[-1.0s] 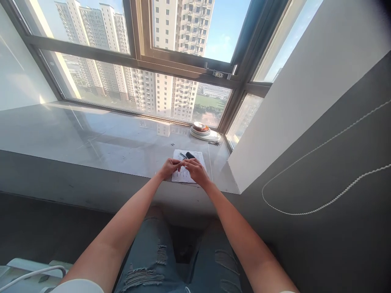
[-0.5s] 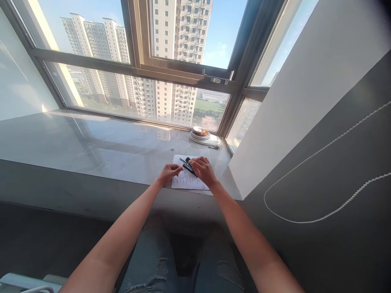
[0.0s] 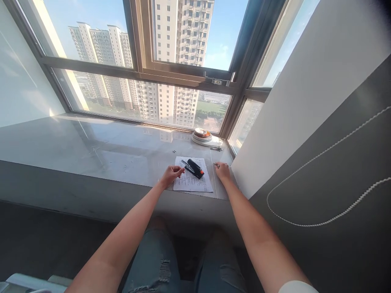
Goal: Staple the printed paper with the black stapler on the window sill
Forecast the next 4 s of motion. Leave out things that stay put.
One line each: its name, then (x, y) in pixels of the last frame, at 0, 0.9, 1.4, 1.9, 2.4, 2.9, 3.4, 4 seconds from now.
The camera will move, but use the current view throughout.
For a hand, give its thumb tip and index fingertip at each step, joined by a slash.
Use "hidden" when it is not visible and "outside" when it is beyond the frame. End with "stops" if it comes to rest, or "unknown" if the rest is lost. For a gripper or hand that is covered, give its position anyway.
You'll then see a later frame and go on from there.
left hand: (185, 169)/(184, 175) (173, 157)/(177, 153) (168, 160)/(173, 159) unknown
right hand: (217, 166)/(215, 164) (218, 176)/(217, 172) (217, 177)/(217, 173) (210, 171)/(208, 165) (197, 175)/(198, 169) stops

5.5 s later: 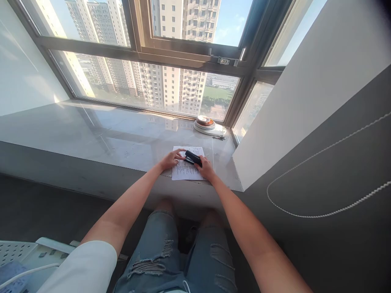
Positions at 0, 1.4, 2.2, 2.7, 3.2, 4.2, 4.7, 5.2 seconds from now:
black stapler: (193, 159) (195, 161) (195, 161) (195, 161) (195, 161) (210, 160) (214, 171) (221, 174)
printed paper: (188, 164) (202, 168) (169, 164) (191, 166) (191, 165) (191, 163) stops
left hand: (177, 163)/(186, 151) (163, 158)/(166, 154) (155, 151)/(157, 150) (164, 156)/(166, 155) (176, 163)/(180, 158) stops
right hand: (195, 164)/(195, 159) (208, 156)/(208, 152) (176, 151)/(176, 146) (198, 153)/(196, 150) (196, 151)/(197, 150) (205, 157)/(205, 154) (209, 172)/(208, 170) (199, 165)/(202, 161)

